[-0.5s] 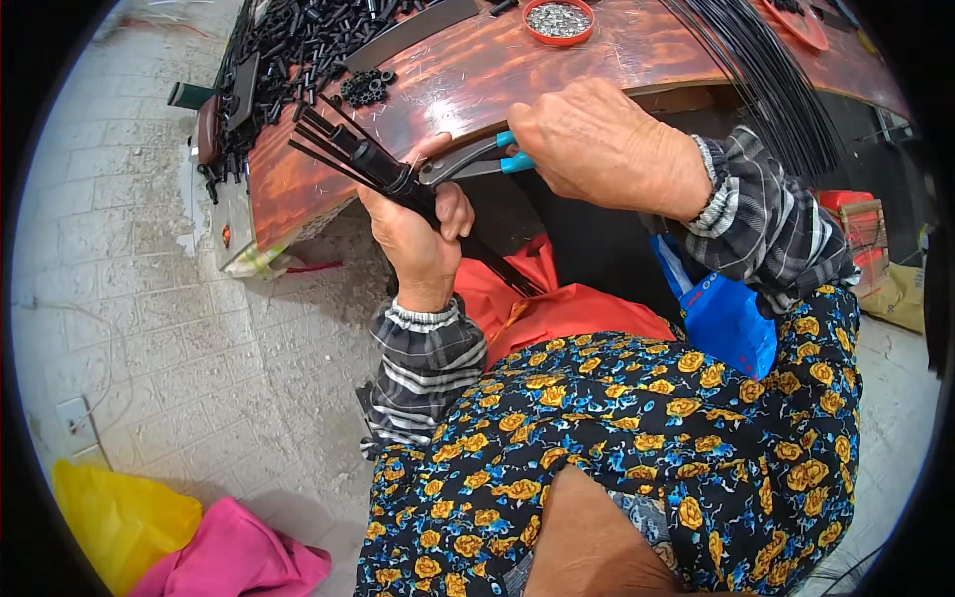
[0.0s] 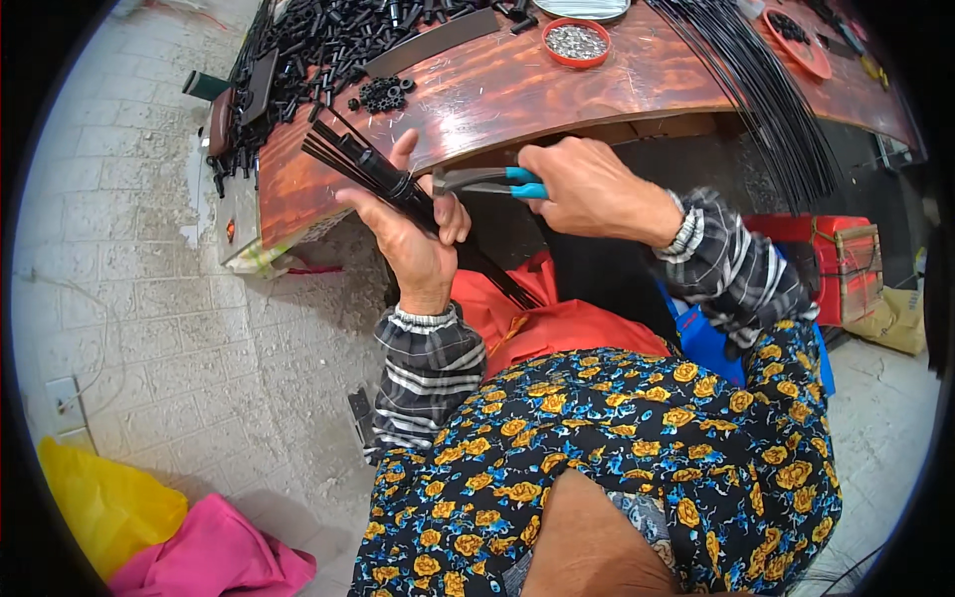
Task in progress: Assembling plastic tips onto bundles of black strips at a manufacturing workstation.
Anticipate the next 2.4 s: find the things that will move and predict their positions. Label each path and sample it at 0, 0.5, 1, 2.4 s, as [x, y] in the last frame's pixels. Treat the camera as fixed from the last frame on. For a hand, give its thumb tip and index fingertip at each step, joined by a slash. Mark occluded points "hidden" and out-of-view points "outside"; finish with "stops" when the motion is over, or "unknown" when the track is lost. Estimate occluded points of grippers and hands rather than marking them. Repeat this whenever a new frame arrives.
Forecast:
pliers with teal handles: [497, 182] [429, 137] [421, 156] [464, 159]
left hand: [336, 196]/[419, 136] [356, 198]/[409, 151] [362, 195]/[419, 152] [353, 195]/[412, 143]
right hand: [531, 190]/[547, 178] [421, 200]/[413, 189] [423, 195]/[425, 191] [532, 156]/[473, 110]

